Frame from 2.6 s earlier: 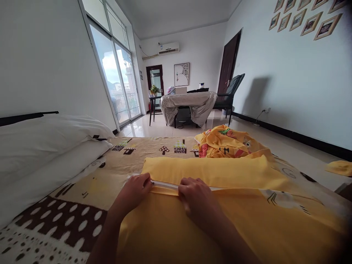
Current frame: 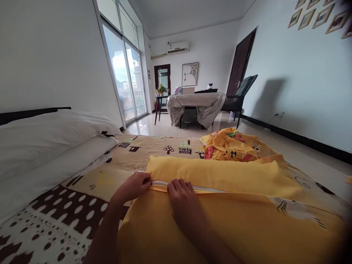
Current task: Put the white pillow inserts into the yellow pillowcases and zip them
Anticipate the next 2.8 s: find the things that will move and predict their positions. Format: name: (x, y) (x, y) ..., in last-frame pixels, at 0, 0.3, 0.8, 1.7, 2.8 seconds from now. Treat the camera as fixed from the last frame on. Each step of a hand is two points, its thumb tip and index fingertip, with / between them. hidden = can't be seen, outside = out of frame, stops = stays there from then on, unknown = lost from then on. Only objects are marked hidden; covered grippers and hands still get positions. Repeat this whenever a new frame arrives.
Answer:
left hand: (150, 182)/(146, 188) (149, 182)/(146, 187) (148, 182)/(146, 186) (138, 175)/(137, 181) (149, 174)/(147, 178)
right hand: (177, 196)/(169, 194) (177, 196)/(169, 194) (176, 197)/(169, 195) (176, 196)/(169, 195) (183, 183)/(177, 181)

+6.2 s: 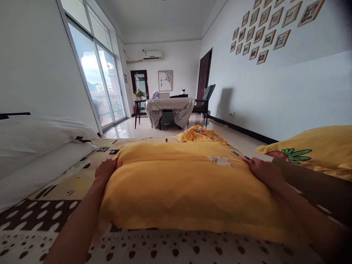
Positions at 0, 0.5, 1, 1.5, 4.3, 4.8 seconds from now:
yellow bunny-print pillow: (184, 187) (182, 191) (181, 191) (173, 186) hidden (186, 200)
right hand: (245, 160)/(249, 169) (242, 175)/(244, 181) (196, 154)/(197, 147) (168, 151)/(171, 153) unknown

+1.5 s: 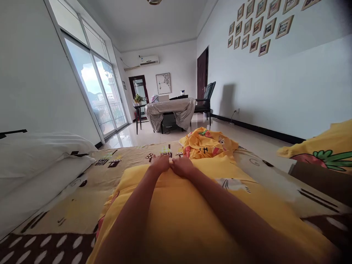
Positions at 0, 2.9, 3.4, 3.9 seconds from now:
yellow bunny-print pillow: (179, 209) hidden (197, 232) (191, 240)

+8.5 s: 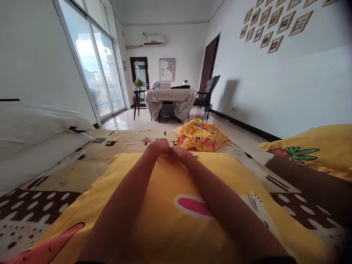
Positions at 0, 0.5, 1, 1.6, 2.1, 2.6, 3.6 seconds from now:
yellow bunny-print pillow: (171, 205) (173, 195) (178, 192) (177, 187) (171, 189) (170, 186) (184, 176)
left hand: (170, 154)/(166, 152) (146, 155)/(145, 162) (131, 156)/(134, 163) (175, 173)/(181, 166) (127, 172)/(133, 161) (115, 170)/(122, 162) (167, 153)/(165, 160)

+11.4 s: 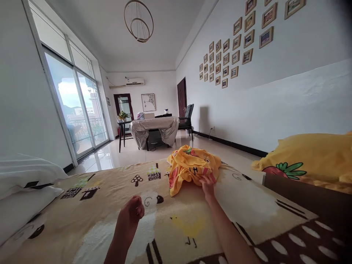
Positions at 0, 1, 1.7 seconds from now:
empty yellow printed pillowcase: hidden (154, 205) (151, 214)

